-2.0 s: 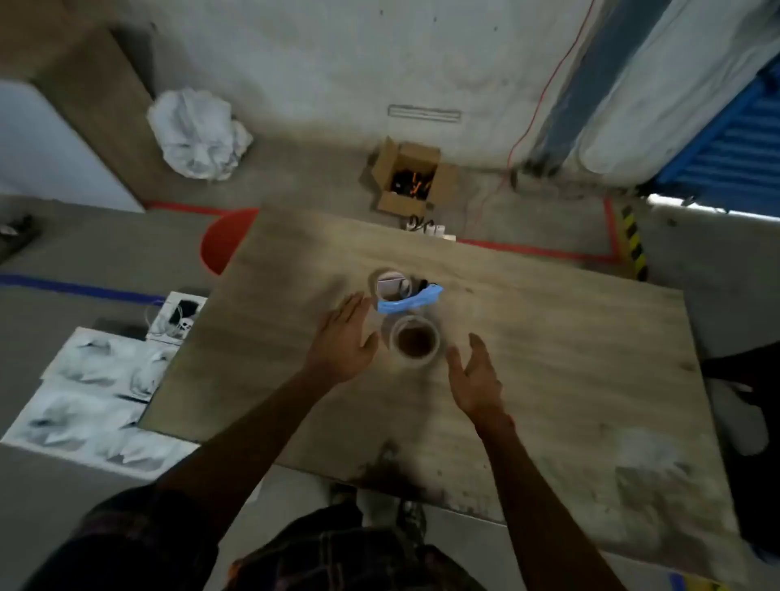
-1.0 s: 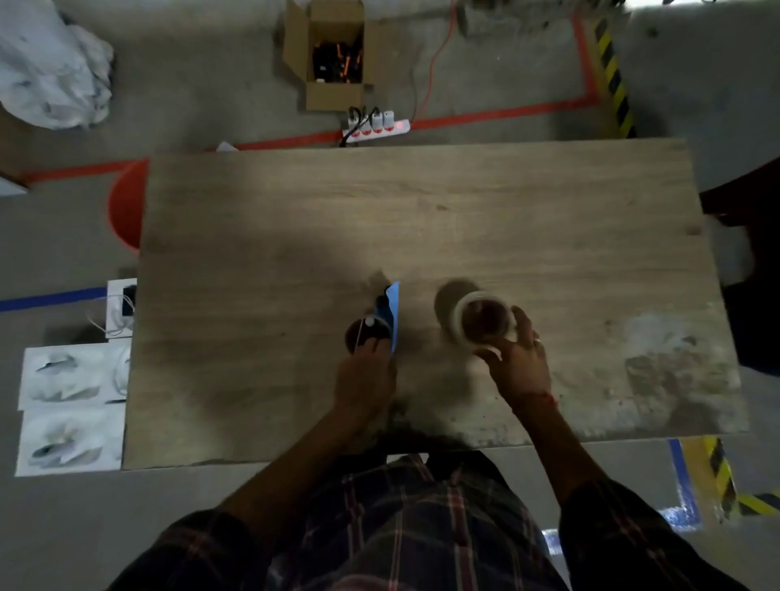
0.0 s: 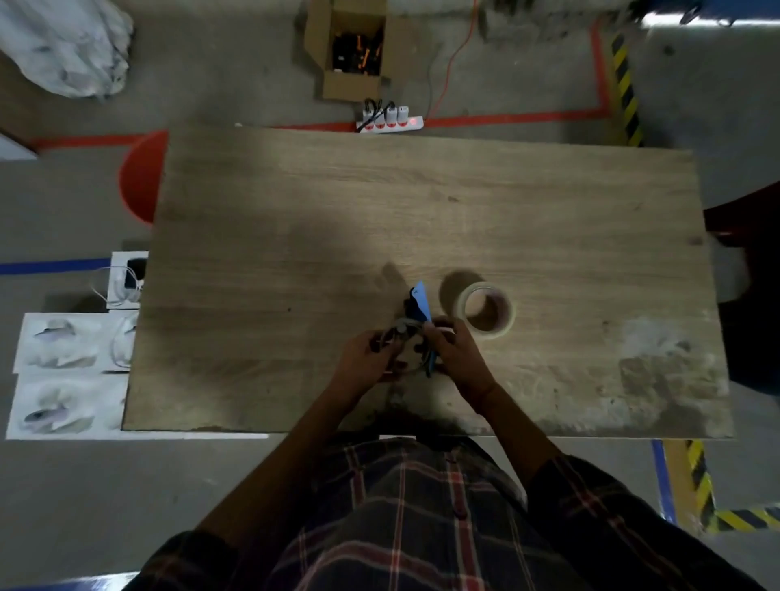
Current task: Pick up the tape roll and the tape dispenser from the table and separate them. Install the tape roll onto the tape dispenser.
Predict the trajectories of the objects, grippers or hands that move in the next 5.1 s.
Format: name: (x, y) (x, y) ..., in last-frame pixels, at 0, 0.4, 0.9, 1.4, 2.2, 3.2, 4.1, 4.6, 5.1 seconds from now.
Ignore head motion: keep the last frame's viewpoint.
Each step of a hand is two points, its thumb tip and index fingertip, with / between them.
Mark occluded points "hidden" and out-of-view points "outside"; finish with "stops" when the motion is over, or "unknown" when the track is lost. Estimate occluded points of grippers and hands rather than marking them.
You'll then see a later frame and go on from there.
clear packing tape roll: (485, 310) (485, 310) (485, 310) (485, 310) (485, 310) (485, 310) (483, 329) (464, 339) (460, 336)
blue tape dispenser: (417, 329) (421, 342) (421, 356) (424, 362) (435, 330) (422, 342) (443, 384) stops
empty cardboard tape core: (405, 346) (406, 357) (400, 375) (399, 379) (400, 344) (324, 333) stops
left hand: (400, 342)/(401, 341) (403, 348)/(398, 344) (393, 372)/(393, 361) (403, 380)/(400, 361) (380, 326)/(381, 315) (383, 354)/(388, 348) (459, 302)/(459, 296) (452, 317)/(460, 323) (433, 313)/(440, 295)
right hand: (424, 326)/(426, 326) (429, 340)/(432, 334) (436, 347)/(423, 342) (439, 356)/(426, 350) (442, 341)/(451, 310) (440, 345)/(435, 336) (488, 363)/(478, 352) (481, 342)/(459, 337) (472, 363)/(466, 328)

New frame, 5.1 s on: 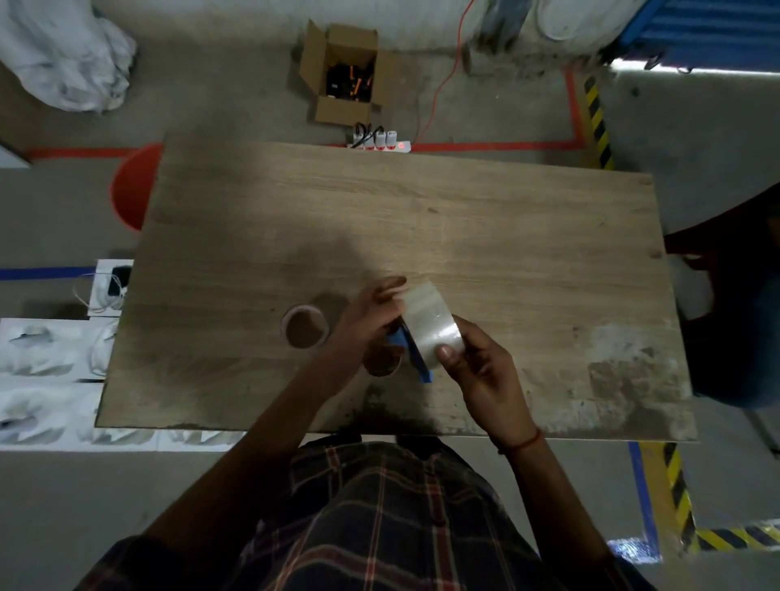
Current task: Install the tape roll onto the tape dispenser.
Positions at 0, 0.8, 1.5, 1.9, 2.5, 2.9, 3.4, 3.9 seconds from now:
clear packing tape roll: (430, 324) (424, 334) (421, 338) (422, 341) (426, 346) (434, 351) (419, 343) (417, 346)
left hand: (404, 300)/(412, 287) (431, 338)/(435, 301) (416, 327)/(422, 306) (415, 337)/(420, 309) (408, 323)/(421, 308) (427, 370)/(435, 325) (433, 386)/(424, 328) (436, 387)/(430, 328)
right hand: (439, 346)/(435, 315) (434, 359)/(432, 320) (428, 363)/(424, 316) (428, 366)/(424, 324) (431, 367)/(425, 335) (459, 342)/(440, 333) (432, 359)/(429, 327) (448, 350)/(426, 334)

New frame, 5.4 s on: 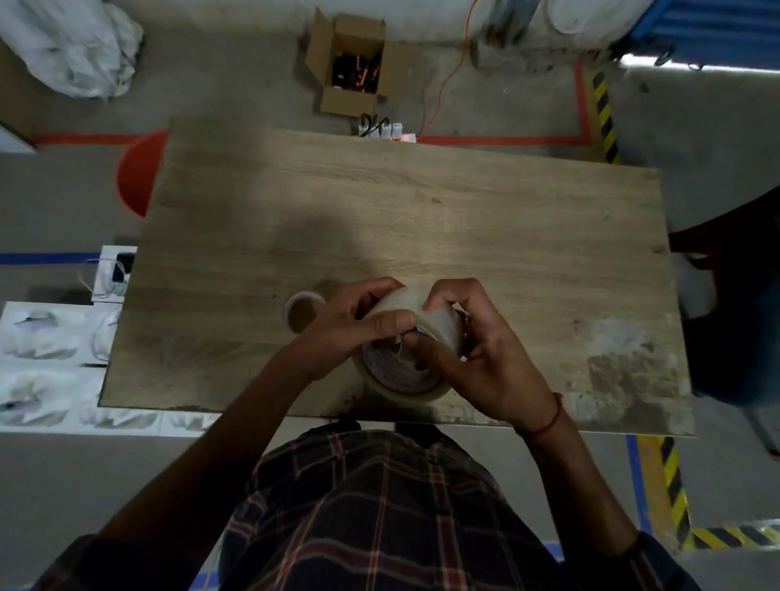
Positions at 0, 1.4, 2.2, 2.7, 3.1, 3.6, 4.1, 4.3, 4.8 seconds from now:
clear packing tape roll: (408, 344) (437, 288) (432, 310) (439, 304) (455, 319) (469, 323) (470, 334) stops
left hand: (423, 307)/(430, 302) (415, 306)/(392, 266) (427, 328)/(426, 259) (468, 343)/(422, 259) (473, 349)/(453, 266) (471, 355)/(442, 296) (478, 377)/(456, 277) (475, 375)/(447, 294) (480, 376)/(466, 314)
right hand: (411, 335)/(429, 303) (451, 277)/(463, 283) (443, 312)/(441, 265) (464, 293)/(450, 298) (475, 290)/(458, 286) (489, 290)/(475, 300) (490, 301)/(476, 301) (493, 297)/(479, 297) (500, 296)/(484, 291)

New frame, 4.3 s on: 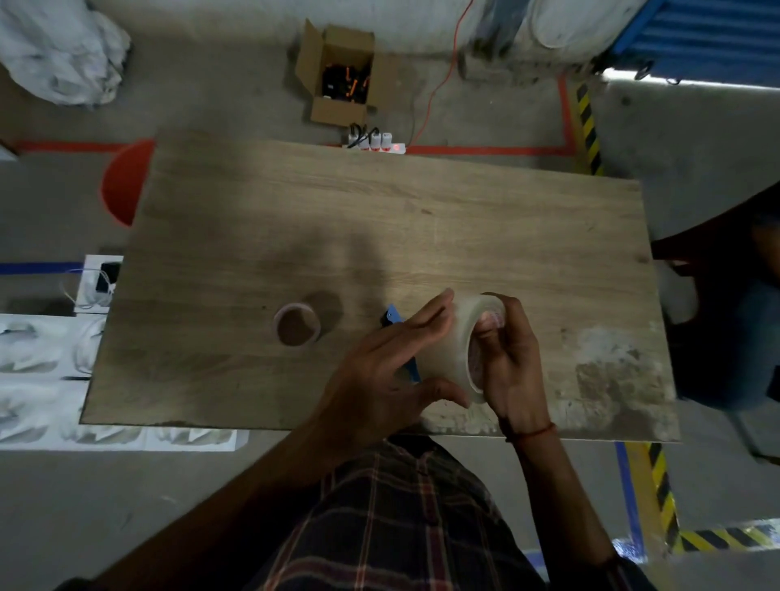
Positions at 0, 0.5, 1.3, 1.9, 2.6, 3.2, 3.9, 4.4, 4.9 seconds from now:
clear packing tape roll: (461, 347) (463, 348) (462, 346) (462, 349) (464, 348) (464, 345) (454, 364) (447, 366) (437, 357)
left hand: (464, 390)/(436, 309) (470, 392)/(455, 330) (468, 392)/(459, 326) (468, 388)/(458, 323) (467, 391)/(457, 330) (469, 389)/(451, 346) (434, 334)/(440, 331) (416, 325)/(420, 333) (440, 340)/(423, 319)
right hand: (481, 312)/(468, 311) (489, 310)/(473, 305) (484, 311)/(473, 306) (484, 314)/(474, 305) (487, 310)/(478, 301) (486, 308)/(476, 302) (471, 325)/(462, 329) (460, 327)/(453, 328) (457, 315)/(449, 323)

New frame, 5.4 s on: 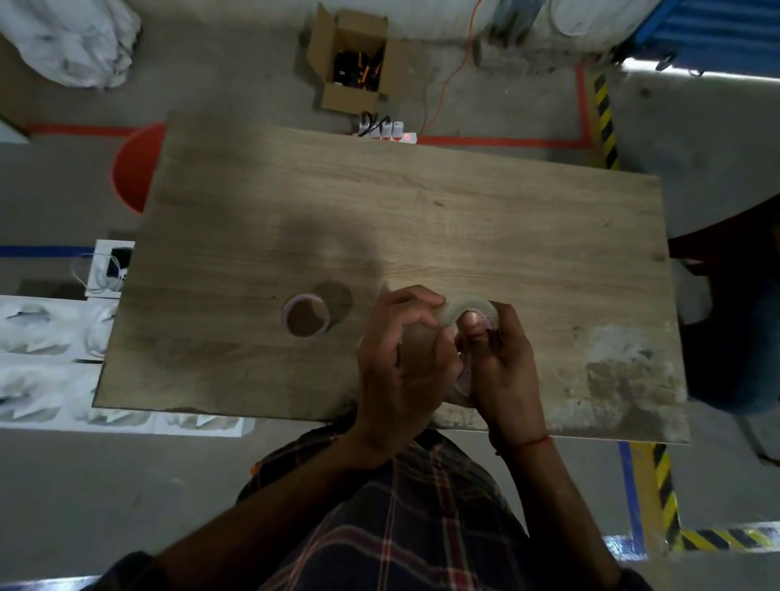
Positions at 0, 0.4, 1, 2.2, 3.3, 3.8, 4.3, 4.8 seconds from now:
clear packing tape roll: (450, 349) (451, 349) (447, 346) (442, 338) (484, 320) (479, 320) stops
left hand: (446, 329)/(435, 324) (451, 331)/(435, 315) (450, 327)/(441, 318) (451, 322)/(434, 322) (497, 337)/(451, 328) (493, 331)/(455, 301) (486, 331)/(448, 298) (487, 333)/(449, 303)
right hand: (474, 311)/(465, 315) (473, 313)/(463, 319) (470, 309)/(460, 315) (455, 305)/(436, 310) (511, 302)/(499, 283) (509, 298)/(496, 280) (506, 297)/(497, 278) (516, 293)/(495, 278)

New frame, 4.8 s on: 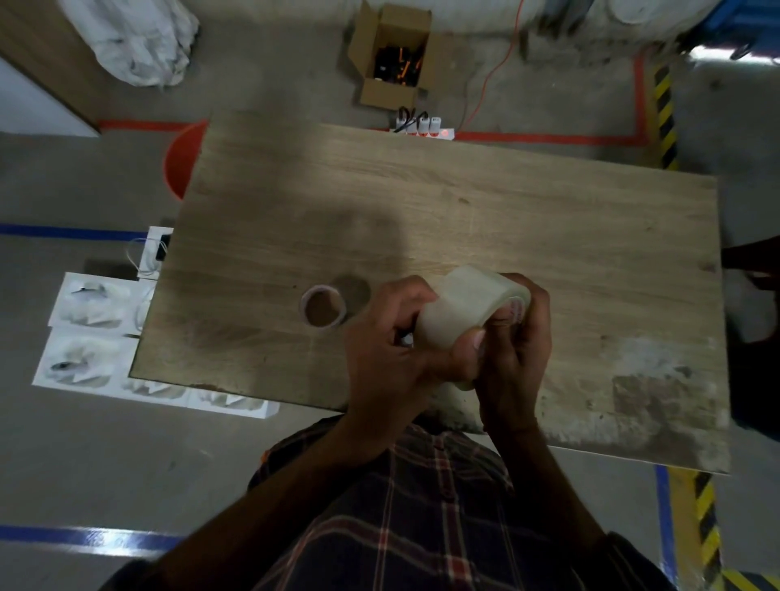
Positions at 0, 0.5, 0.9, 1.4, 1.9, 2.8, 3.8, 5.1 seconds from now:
clear packing tape roll: (472, 318) (473, 320) (483, 328) (476, 332) (475, 328) (476, 327) (464, 329) (457, 330)
left hand: (479, 333)/(440, 299) (479, 334)/(435, 304) (452, 307)/(455, 279) (429, 295)/(434, 296) (416, 306)/(427, 307) (421, 301)/(427, 305) (413, 296)/(416, 307) (426, 314)/(418, 300)
right hand: (514, 293)/(498, 277) (514, 295)/(502, 276) (509, 299)/(500, 278) (509, 302)/(499, 283) (509, 294)/(498, 277) (504, 298)/(501, 282) (493, 304)/(492, 291) (483, 303)/(477, 300)

